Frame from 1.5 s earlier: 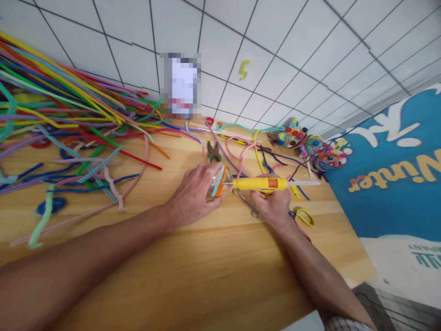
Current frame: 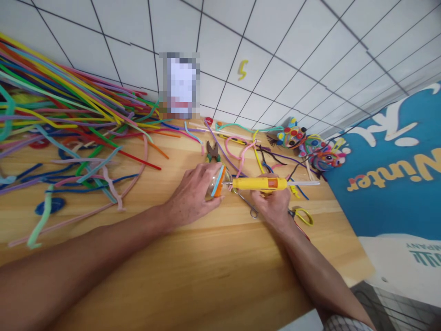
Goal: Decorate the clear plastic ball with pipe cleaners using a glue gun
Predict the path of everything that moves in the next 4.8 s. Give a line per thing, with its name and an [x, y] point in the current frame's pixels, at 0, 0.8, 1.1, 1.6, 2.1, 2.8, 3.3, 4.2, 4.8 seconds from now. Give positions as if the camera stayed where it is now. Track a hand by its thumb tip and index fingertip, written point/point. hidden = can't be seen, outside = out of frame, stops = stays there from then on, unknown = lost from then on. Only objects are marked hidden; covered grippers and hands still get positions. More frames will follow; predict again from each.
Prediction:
yellow glue gun: [260, 184] [259, 184] [259, 184] [262, 183] [261, 183] [260, 182] [265, 175] [302, 186] [324, 193]

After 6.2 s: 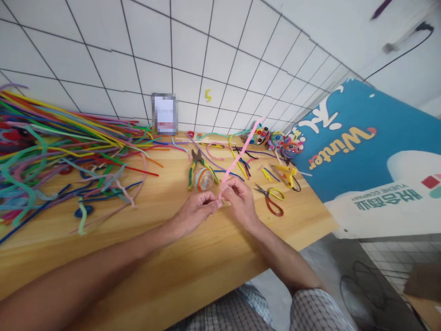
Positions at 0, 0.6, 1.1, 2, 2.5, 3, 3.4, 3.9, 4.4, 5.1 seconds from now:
yellow glue gun: [287, 173] [287, 173] [287, 173] [287, 173] [283, 174] [280, 176] [241, 212] [241, 215] [241, 217] [241, 220]
long pink pipe cleaner: [240, 155] [252, 176] [242, 175] [168, 190] [172, 244] [181, 265] [190, 274] [194, 272] stops
left hand: [224, 203]/[213, 209] [223, 206]/[220, 215] [216, 198]/[212, 205] [218, 201]/[216, 208] [207, 214]/[208, 218] [203, 214]/[213, 212] [204, 215]/[212, 212] [206, 215]/[214, 212] stops
right hand: [218, 184]/[223, 193] [218, 197]/[226, 201] [211, 193]/[219, 197] [217, 214]/[219, 213] unknown

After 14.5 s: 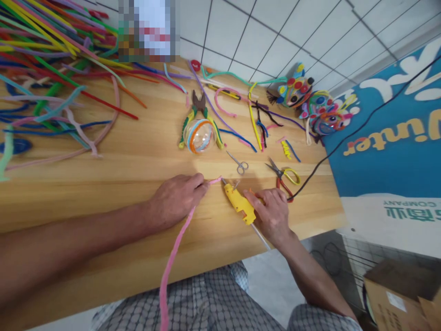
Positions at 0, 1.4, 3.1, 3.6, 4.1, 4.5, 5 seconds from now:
yellow glue gun: [240, 202] [241, 201] [242, 202] [329, 160] [321, 160] stops
long pink pipe cleaner: [176, 246] [176, 246] [175, 246] [175, 226] [156, 237] [100, 194] [246, 99]
left hand: [198, 187]/[204, 186] [196, 186]/[205, 186] [196, 187]/[204, 187] [192, 186]/[205, 187] [199, 184]/[208, 186] [201, 183]/[204, 188] [184, 106]/[193, 110]
right hand: [249, 199]/[240, 190] [251, 198]/[242, 187] [247, 200]/[241, 188] [315, 163]/[312, 165] [319, 170]/[321, 173] [217, 195]/[218, 187] [203, 122]/[213, 137]

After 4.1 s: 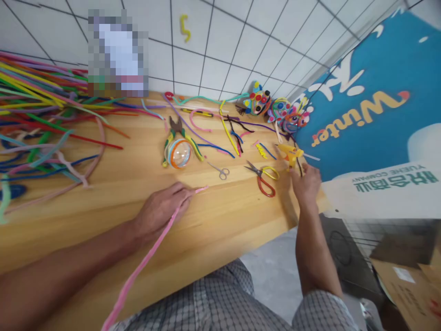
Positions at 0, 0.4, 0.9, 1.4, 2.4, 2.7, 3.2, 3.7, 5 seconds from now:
clear plastic ball with orange and blue stripes: [179, 153] [179, 153] [179, 153] [181, 154] [181, 155] [180, 156] [181, 156] [182, 154] [207, 146]
long pink pipe cleaner: [151, 253] [94, 218] [204, 121] [184, 120] [195, 121] [199, 121] [199, 118] [192, 121] [217, 106]
left hand: [186, 196]/[195, 196] [184, 193]/[189, 198] [158, 133]/[168, 134] [186, 162]/[186, 143] [187, 162]/[189, 146] [182, 154]/[188, 142] [182, 155]/[190, 142] [184, 157]/[187, 144] [200, 137]/[194, 128]
right hand: [291, 163]/[296, 166] [200, 201]/[200, 194] [175, 144]/[187, 153] [166, 140]/[183, 150] [166, 143]/[185, 148] [167, 145]/[184, 147] [169, 147]/[182, 146] [176, 143]/[187, 140] [202, 163]/[210, 128]

